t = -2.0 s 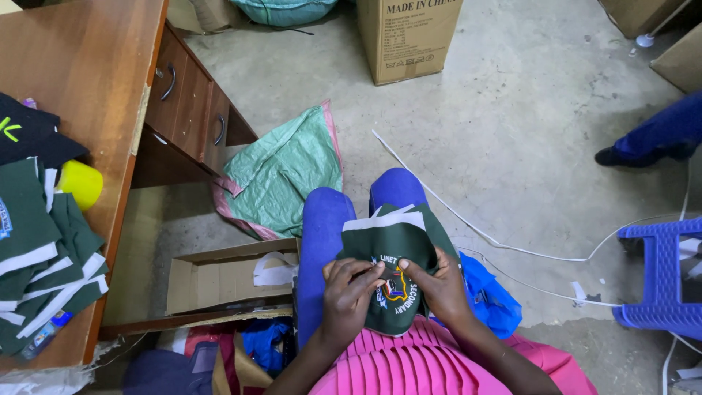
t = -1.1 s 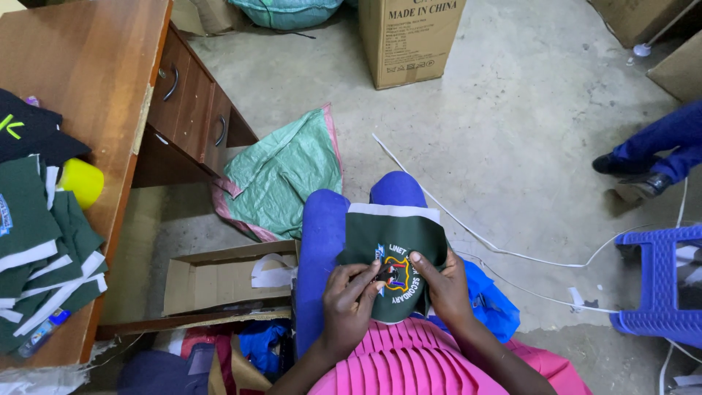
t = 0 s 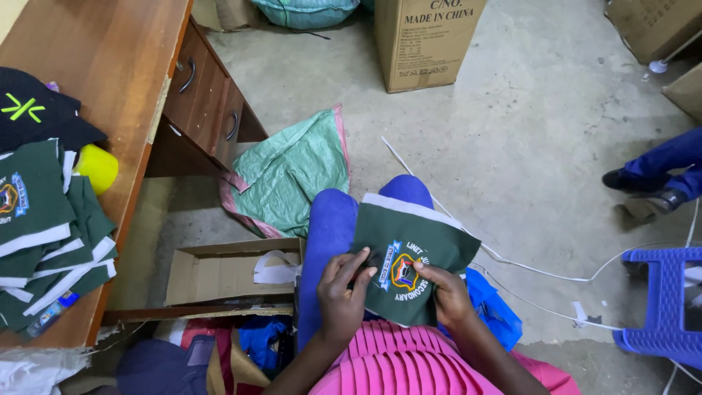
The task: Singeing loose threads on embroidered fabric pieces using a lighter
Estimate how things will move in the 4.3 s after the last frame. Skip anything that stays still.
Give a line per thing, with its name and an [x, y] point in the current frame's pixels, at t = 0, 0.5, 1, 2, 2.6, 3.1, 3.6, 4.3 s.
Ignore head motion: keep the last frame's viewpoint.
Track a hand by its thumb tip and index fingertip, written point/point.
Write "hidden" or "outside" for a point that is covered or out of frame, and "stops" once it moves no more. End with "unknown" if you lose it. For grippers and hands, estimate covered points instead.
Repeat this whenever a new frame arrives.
small black thread snips: [370, 261] [377, 266] [377, 267] [374, 268] [381, 271] [380, 271] stops
left hand: [370, 268]/[365, 250] [376, 271]/[373, 255] [376, 273]/[373, 258] [373, 273]/[370, 258] [382, 276]/[378, 259] [381, 274]/[378, 258] [379, 276]/[377, 260] [375, 274]/[373, 260]

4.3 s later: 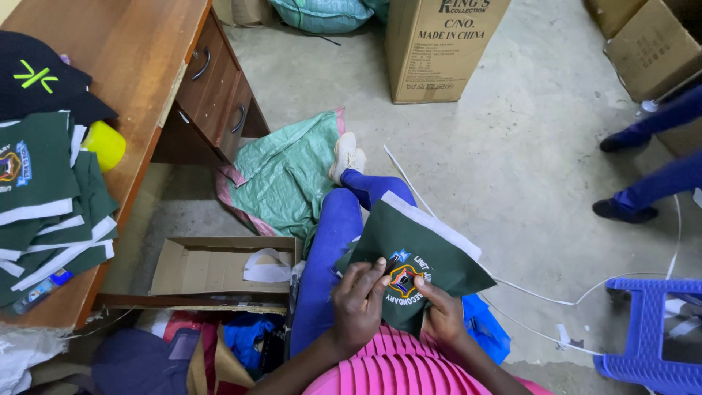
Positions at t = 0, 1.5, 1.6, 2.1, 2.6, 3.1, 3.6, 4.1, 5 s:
green embroidered fabric piece: [417, 260] [420, 263] [420, 262] [422, 261] [423, 263] [421, 267] [420, 268] [416, 273] [408, 277]
left hand: [385, 276]/[385, 261] [389, 282]/[389, 259] [390, 279]/[389, 260] [388, 280]/[393, 264] [378, 278]/[392, 267] [380, 285]/[395, 274] [374, 281]/[390, 270] [379, 284]/[394, 276] [375, 278]/[391, 269]
right hand: [417, 278]/[415, 252] [426, 282]/[420, 271] [425, 280]/[419, 266] [428, 267]/[415, 257] [431, 264]/[417, 259] [430, 267]/[417, 258] [428, 268]/[417, 255] [426, 269]/[414, 267] [416, 275]/[409, 260]

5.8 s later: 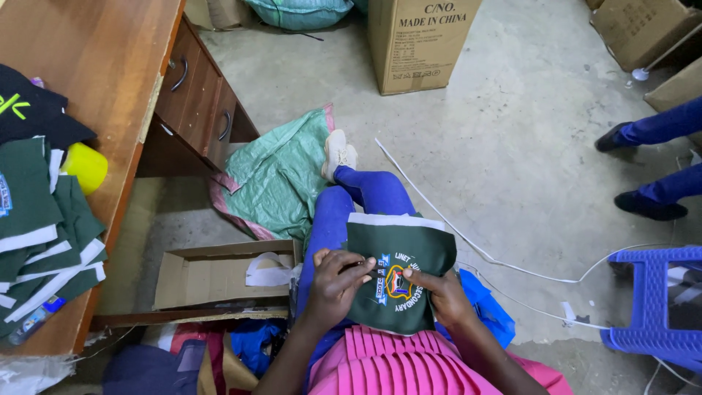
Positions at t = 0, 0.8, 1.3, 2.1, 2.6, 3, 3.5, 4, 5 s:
green embroidered fabric piece: [399, 271] [401, 272] [410, 266] [414, 263] [415, 264] [415, 262] [411, 264] [415, 260] [423, 260]
small black thread snips: [364, 269] [368, 269] [374, 274] [377, 274] [366, 267] [362, 266] [365, 265] [379, 271] [387, 280]
left hand: [367, 274]/[373, 262] [374, 274]/[384, 268] [371, 281]/[375, 263] [371, 280]/[376, 264] [371, 279]/[380, 264] [370, 270]/[378, 265] [369, 269]/[378, 260] [373, 278]/[377, 261] [378, 285]/[387, 271]
right hand: [404, 273]/[399, 251] [405, 276]/[401, 252] [421, 266]/[411, 257] [424, 266]/[413, 253] [426, 263]/[414, 254] [425, 262]/[416, 252] [420, 263]/[409, 254] [427, 258]/[417, 250] [435, 258]/[432, 249]

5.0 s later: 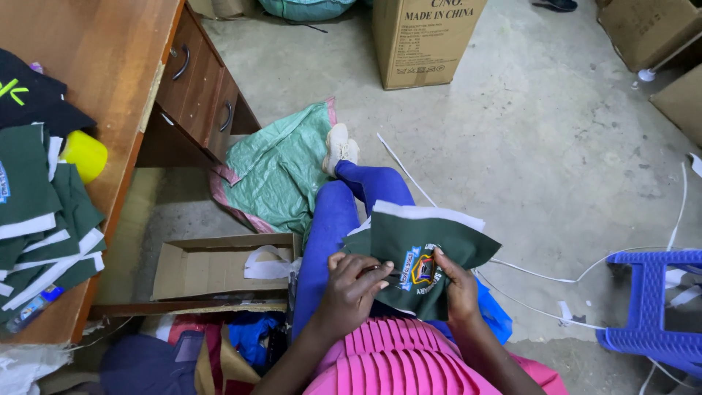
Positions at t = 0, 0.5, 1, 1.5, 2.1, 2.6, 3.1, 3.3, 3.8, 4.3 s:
green embroidered fabric piece: [426, 257] [421, 250] [419, 252] [419, 252] [420, 250] [415, 255] [433, 238] [435, 238] stops
small black thread snips: [391, 275] [388, 273] [386, 270] [382, 267] [381, 265] [378, 260] [380, 267] [382, 267] [386, 272] [393, 271]
left hand: [381, 280]/[391, 267] [382, 277]/[389, 261] [382, 272]/[391, 262] [378, 271]/[386, 261] [380, 268]/[389, 261] [376, 265]/[379, 249] [380, 273]/[385, 258] [381, 275]/[385, 260] [388, 277]/[385, 258] [391, 278]/[389, 260]
right hand: [438, 254]/[435, 246] [409, 264]/[411, 245] [407, 263]/[414, 242] [405, 263]/[414, 239] [406, 263]/[413, 249] [397, 276]/[387, 262] [420, 276]/[417, 255] [419, 254]/[416, 249] [429, 247]/[422, 235] [428, 244]/[423, 232]

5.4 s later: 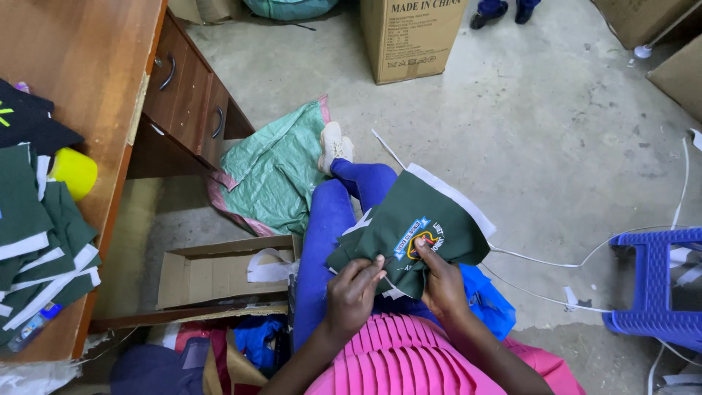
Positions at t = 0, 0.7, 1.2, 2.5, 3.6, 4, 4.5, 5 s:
green embroidered fabric piece: [424, 229] [409, 232] [405, 241] stops
right hand: [419, 240]/[413, 228] [414, 246]/[409, 230] [419, 250]/[408, 234] stops

